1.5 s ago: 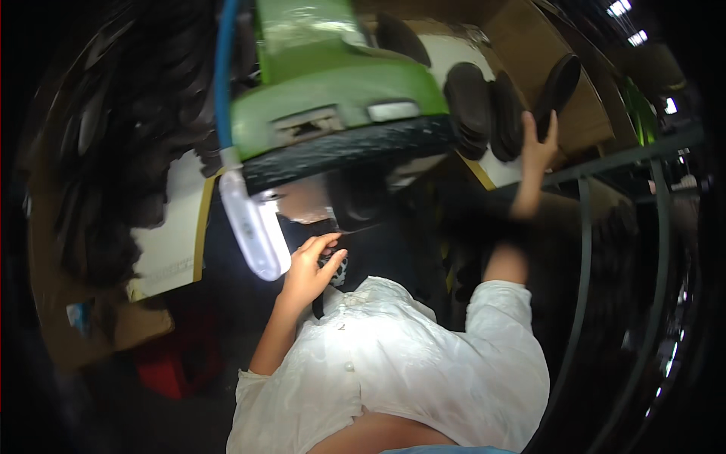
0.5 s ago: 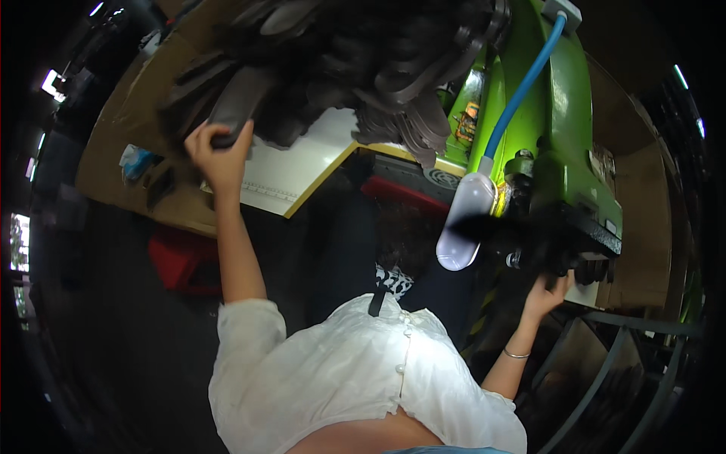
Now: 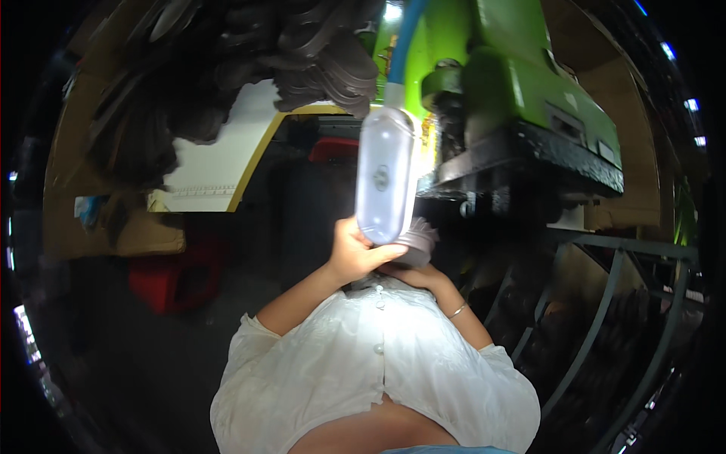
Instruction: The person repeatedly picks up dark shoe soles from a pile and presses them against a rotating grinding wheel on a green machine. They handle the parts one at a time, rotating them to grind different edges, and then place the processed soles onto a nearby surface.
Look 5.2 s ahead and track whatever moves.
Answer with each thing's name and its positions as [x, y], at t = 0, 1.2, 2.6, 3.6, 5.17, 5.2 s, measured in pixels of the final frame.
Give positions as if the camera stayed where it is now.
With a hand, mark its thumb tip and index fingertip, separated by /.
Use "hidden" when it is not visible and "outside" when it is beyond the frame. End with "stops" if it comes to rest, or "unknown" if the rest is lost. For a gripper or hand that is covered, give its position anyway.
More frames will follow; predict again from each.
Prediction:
dark shoe sole: [411, 242] [382, 229] [380, 216] [579, 140] hidden hidden
left hand: [402, 250]/[399, 218] [314, 232]/[320, 219] [291, 195]/[296, 180] [371, 235]/[370, 226] [145, 130]/[168, 117] [148, 127]/[172, 115]
right hand: [384, 269]/[381, 252] [431, 233]/[434, 191] [459, 224]/[459, 191] [574, 176]/[588, 172] [530, 189]/[539, 179] [529, 188]/[538, 177]

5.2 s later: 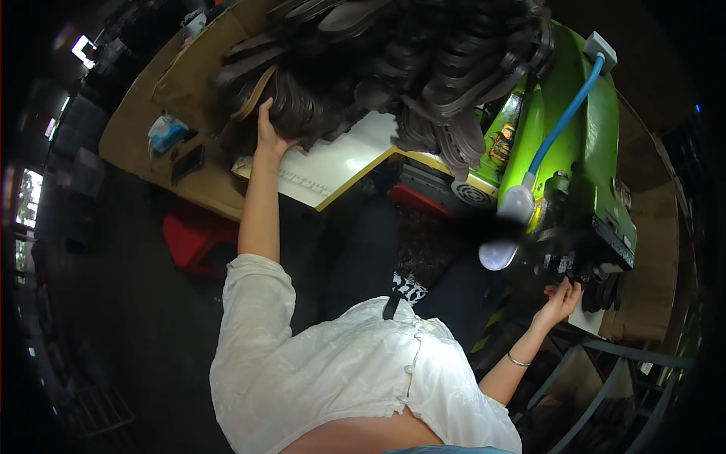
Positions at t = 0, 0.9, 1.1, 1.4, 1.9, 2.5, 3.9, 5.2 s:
stack of dark shoe soles: [297, 109] [305, 149] [323, 150] stops
bunch of dark soles with one tan sole: [247, 89] [247, 89] [247, 89] [274, 100] [266, 93] [268, 107] [353, 108] [353, 108]
dark shoe sole: hidden hidden hidden hidden hidden [357, 109] [464, 292] [453, 286]
left hand: [271, 99]/[290, 101] [287, 113]/[242, 132] [288, 101]/[227, 142] [289, 102]/[253, 117] [306, 87]/[263, 92] [305, 95]/[269, 72] [495, 279]/[493, 269] [417, 308]/[426, 293]
right hand: [566, 281]/[575, 274] [543, 275]/[550, 267] [542, 285]/[544, 280] [539, 288]/[542, 284] [521, 272]/[521, 271] [426, 248]/[438, 225] [429, 318]/[430, 303] [479, 269]/[485, 259]

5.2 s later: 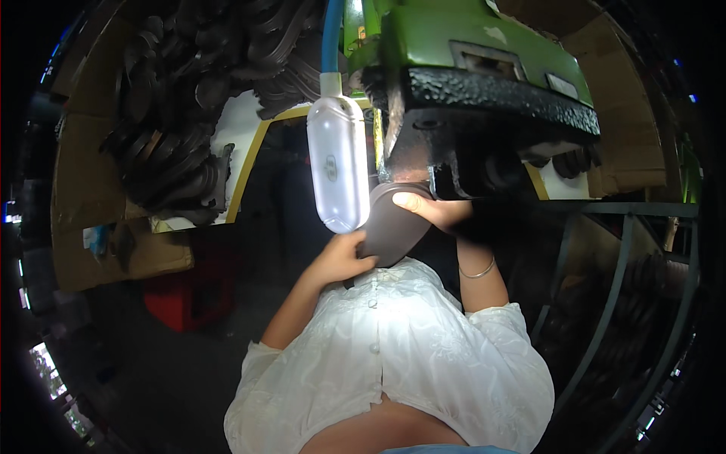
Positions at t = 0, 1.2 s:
dark shoe sole: [394, 224] [364, 217]
left hand: [372, 261]/[375, 241] [302, 232]/[307, 221]

